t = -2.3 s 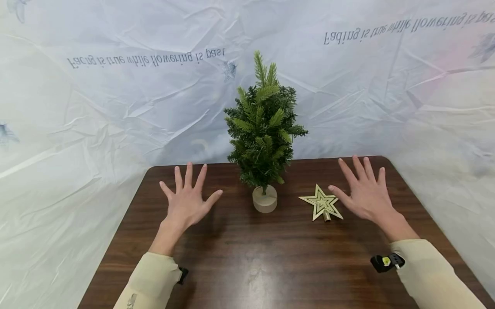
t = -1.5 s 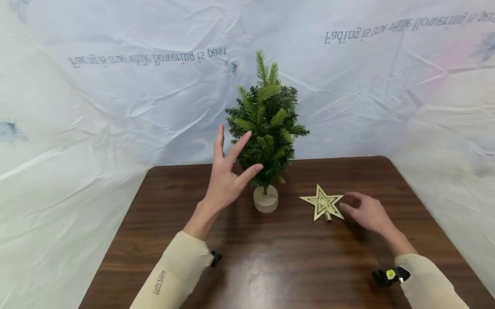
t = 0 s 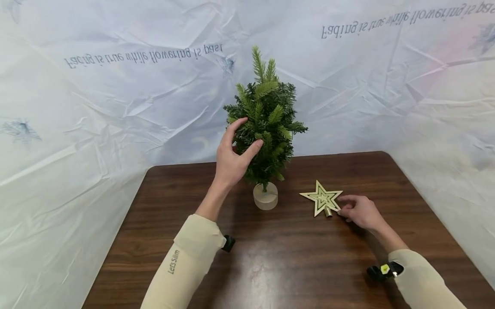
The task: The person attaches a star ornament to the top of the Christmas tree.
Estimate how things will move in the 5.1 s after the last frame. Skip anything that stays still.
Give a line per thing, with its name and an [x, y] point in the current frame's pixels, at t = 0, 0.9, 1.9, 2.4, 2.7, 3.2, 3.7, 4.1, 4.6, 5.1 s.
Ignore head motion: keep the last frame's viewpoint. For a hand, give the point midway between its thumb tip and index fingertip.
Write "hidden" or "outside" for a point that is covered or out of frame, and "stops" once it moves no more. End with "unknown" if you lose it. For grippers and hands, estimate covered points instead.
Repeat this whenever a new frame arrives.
gold star tree topper: [322, 198] [321, 191] [330, 161] [337, 142] [338, 131] [338, 119] [338, 107] [335, 100] [332, 91] [328, 80]
right hand: [342, 208] [339, 203] [346, 177] [353, 159] [354, 149] [355, 136] [356, 125] [353, 119] [350, 110] [345, 99]

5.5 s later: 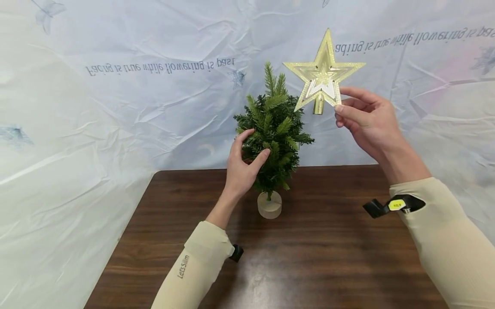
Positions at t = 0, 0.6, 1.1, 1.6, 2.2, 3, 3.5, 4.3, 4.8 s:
gold star tree topper: [323, 76] [302, 45] [287, 13] [271, 10] [264, 22] [268, 27] [268, 41] stops
right hand: [339, 96] [321, 69] [307, 41] [292, 37] [287, 44] [291, 48] [291, 58] [292, 63] [292, 65]

